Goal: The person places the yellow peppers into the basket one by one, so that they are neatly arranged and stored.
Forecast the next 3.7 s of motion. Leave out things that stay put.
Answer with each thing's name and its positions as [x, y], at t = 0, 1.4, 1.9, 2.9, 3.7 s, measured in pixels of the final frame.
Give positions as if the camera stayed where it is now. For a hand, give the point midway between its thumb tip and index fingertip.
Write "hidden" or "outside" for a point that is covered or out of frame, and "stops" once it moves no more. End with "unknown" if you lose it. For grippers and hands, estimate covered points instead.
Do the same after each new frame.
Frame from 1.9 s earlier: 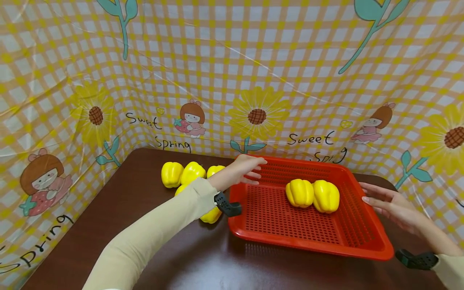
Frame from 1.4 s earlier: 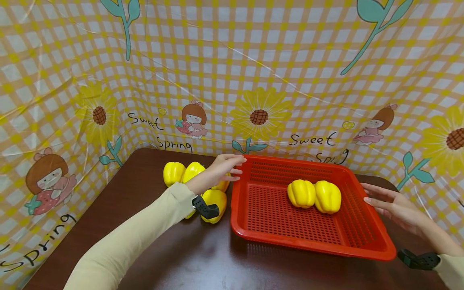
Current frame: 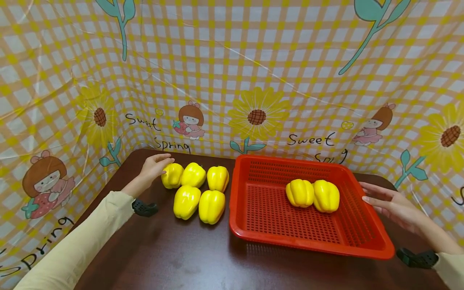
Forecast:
left hand: [185, 157] [183, 169] [185, 170] [182, 171] [183, 173]

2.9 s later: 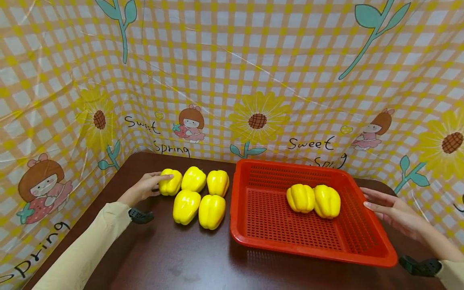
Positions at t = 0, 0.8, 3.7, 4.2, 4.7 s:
yellow bell pepper: [171, 182] [171, 184] [212, 173] [231, 171] [252, 176]
left hand: [181, 174] [182, 176] [222, 164] [242, 163] [261, 167]

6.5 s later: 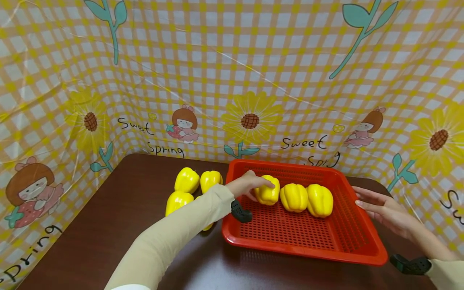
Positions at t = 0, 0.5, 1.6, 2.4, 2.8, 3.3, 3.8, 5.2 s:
left hand: [277, 181] [279, 183] [274, 183] [272, 182] [272, 179] [267, 172] [257, 164] [195, 164]

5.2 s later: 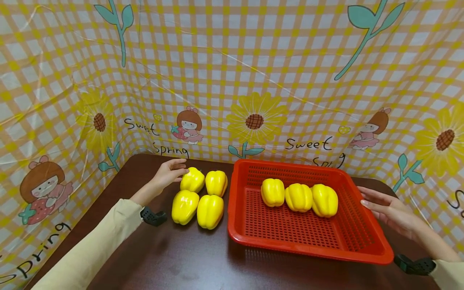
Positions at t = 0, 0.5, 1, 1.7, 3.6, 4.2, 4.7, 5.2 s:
yellow bell pepper: [192, 180] [192, 180] [193, 180] [195, 181] [178, 170] [183, 164] [201, 165] [226, 167]
left hand: [200, 164] [199, 169] [202, 171] [206, 173] [187, 162] [191, 156] [207, 156] [232, 157]

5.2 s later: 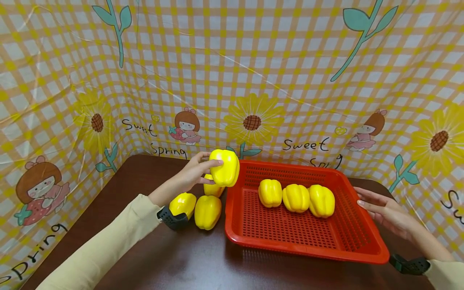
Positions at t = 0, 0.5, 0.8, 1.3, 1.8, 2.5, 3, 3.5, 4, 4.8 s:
yellow bell pepper: [224, 168] [247, 176] [260, 182] [282, 184] [301, 193] [322, 204] [331, 218] [330, 224] [331, 225] [335, 231]
left hand: [229, 157] [253, 165] [267, 171] [289, 173] [313, 185] [332, 197] [338, 207] [336, 213] [339, 213] [342, 223]

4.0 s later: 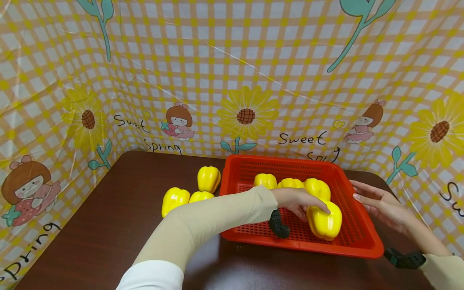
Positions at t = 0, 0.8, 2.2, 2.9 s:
yellow bell pepper: [325, 220] [329, 226] [327, 230] [327, 230]
left hand: [333, 208] [337, 218] [324, 209] [309, 185]

